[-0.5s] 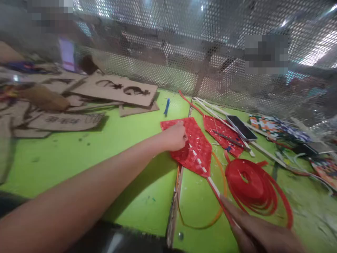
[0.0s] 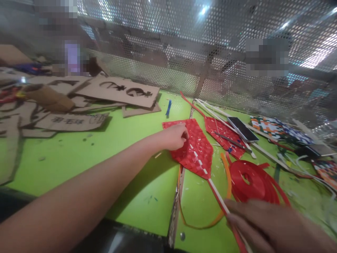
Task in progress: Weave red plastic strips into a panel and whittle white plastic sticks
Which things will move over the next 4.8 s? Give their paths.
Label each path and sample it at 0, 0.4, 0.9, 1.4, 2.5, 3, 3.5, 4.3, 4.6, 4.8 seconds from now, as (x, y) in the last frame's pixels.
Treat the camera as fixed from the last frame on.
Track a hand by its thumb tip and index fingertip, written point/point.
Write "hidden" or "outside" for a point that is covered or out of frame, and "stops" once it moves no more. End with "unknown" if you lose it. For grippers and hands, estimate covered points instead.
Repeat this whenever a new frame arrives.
right hand: (231, 209)/(217, 202) (194, 142)/(188, 142) (191, 142)/(188, 145) (192, 141)/(192, 147) (198, 144)/(194, 148) (198, 144)/(192, 147) (197, 142)/(191, 146) (192, 142)/(191, 145) stops

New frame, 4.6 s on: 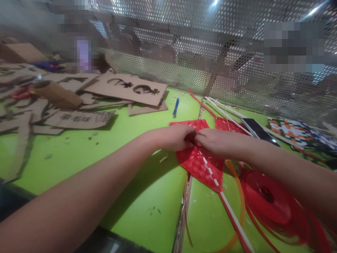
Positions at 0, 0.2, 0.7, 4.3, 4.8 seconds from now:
red woven panel: (199, 155) (199, 155) (200, 156) (200, 150) (200, 148)
left hand: (191, 145)/(191, 145) (191, 146)/(192, 144) (190, 146)/(192, 144) (193, 140)/(194, 139) (194, 143)/(196, 138)

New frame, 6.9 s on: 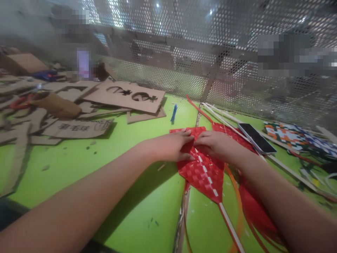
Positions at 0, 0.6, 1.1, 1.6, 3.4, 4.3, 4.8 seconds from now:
white plastic stick: (221, 204) (221, 204) (222, 210) (222, 210) (223, 211) (219, 208) (220, 208)
left hand: (195, 160)/(195, 140) (194, 160)/(196, 142) (193, 163)/(195, 146) (196, 165)/(197, 146) (193, 163)/(194, 148) (188, 147)/(191, 149) (187, 146)/(189, 150)
right hand: (198, 147)/(194, 148) (197, 145)/(196, 149) (199, 148)/(196, 151) (197, 147)/(191, 149) (202, 150)/(201, 153) stops

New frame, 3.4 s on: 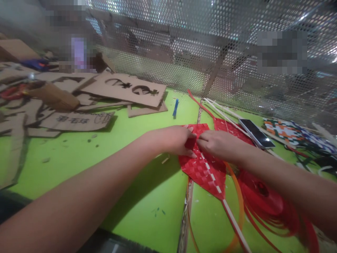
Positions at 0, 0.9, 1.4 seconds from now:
left hand: (196, 157)/(197, 143) (191, 142)/(193, 143) (190, 141)/(191, 144)

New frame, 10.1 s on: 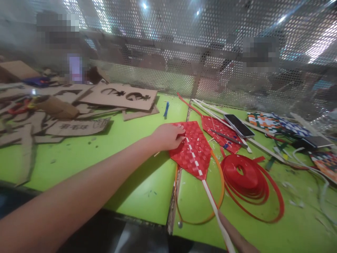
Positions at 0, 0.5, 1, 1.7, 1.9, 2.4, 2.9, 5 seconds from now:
red woven panel: (191, 149) (192, 148) (196, 153) (196, 156) (196, 156) (195, 155) (198, 156) (196, 161)
white plastic stick: hidden hidden (220, 184) (221, 186) (221, 186) (221, 185) (222, 185) (213, 186)
left hand: (184, 138)/(183, 137) (180, 131)/(184, 132) unknown

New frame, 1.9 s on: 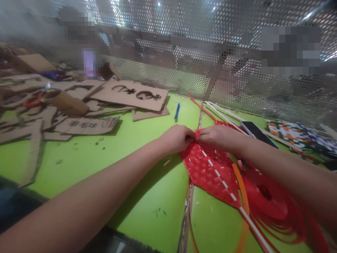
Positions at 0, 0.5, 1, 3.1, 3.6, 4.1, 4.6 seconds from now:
white plastic stick: (240, 208) (239, 207) (241, 207) (229, 207) stops
left hand: (191, 140)/(197, 141) (191, 140)/(196, 141) (191, 141)/(196, 141) (200, 154)/(197, 137) stops

